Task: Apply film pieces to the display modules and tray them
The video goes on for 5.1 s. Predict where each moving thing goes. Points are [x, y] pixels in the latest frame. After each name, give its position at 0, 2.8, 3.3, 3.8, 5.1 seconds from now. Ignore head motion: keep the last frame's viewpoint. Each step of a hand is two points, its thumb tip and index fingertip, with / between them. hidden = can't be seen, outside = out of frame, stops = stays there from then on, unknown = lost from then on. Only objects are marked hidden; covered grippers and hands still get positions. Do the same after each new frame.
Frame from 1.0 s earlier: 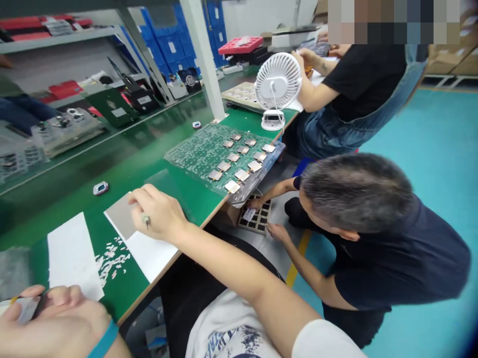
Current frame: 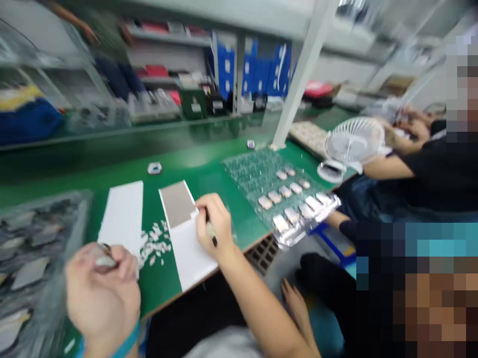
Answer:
black tweezers with taped grip: [211, 232] hidden hidden [254, 243] [224, 198]
small display module: [105, 259] hidden hidden hidden [184, 249]
right hand: [204, 208]/[194, 206] [266, 246]/[259, 245] unknown

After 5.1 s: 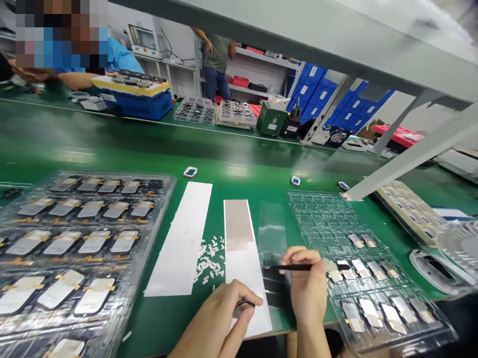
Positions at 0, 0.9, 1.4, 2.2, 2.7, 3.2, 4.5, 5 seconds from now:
black tweezers with taped grip: [308, 266] [294, 237] [302, 252] [307, 254] [300, 254] [300, 253] [261, 247] [314, 277]
small display module: [245, 306] [227, 272] [239, 286] [260, 310] hidden hidden hidden [254, 257]
left hand: [245, 302]/[253, 303] [233, 267]/[236, 279] [209, 321]/[226, 318] [261, 306]/[266, 312] [259, 284]/[268, 287] [257, 288]/[267, 284] unknown
right hand: [325, 262]/[298, 263] [279, 239]/[282, 238] [284, 249]/[295, 248] [287, 254]/[293, 252] [281, 257]/[285, 253] [280, 255]/[285, 254] [246, 252]/[253, 251] [287, 266]/[297, 268]

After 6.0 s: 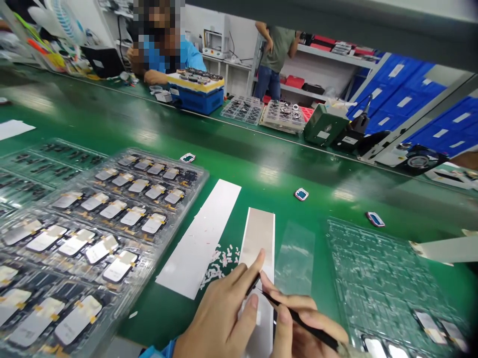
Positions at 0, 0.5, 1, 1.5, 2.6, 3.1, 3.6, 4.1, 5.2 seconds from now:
black tweezers with taped grip: [310, 328] [308, 322] [308, 325] [305, 322] outside [442, 338] outside outside [330, 327]
small display module: [252, 285] [253, 283] [253, 283] [252, 282] outside [408, 320] stops
right hand: [284, 304]/[303, 318] [283, 302]/[302, 311] [283, 304]/[301, 315] [282, 305]/[298, 316] outside [418, 320]/[426, 323] outside/[396, 328] outside/[427, 333] [308, 318]/[307, 311]

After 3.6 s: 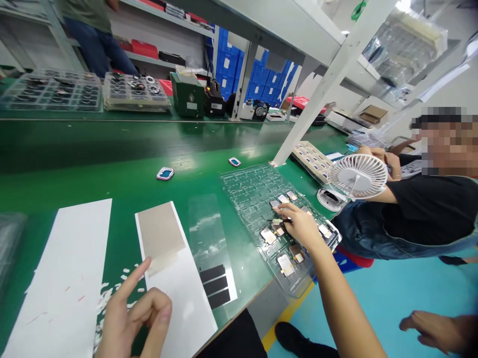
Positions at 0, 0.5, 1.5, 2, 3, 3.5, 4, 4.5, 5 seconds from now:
black tweezers with taped grip: [282, 221] [292, 213] [229, 248] [214, 245] [240, 232] [228, 240] [227, 240] [237, 245] [230, 277]
small display module: outside outside outside hidden hidden hidden hidden [179, 289] [171, 294]
right hand: [290, 219]/[274, 211] [299, 213]/[285, 202] [215, 257]/[216, 252] [206, 253]/[209, 250] [228, 236]/[224, 241] [209, 256]/[214, 248] [207, 255]/[216, 246] [221, 250]/[230, 243] [200, 285]/[207, 288]

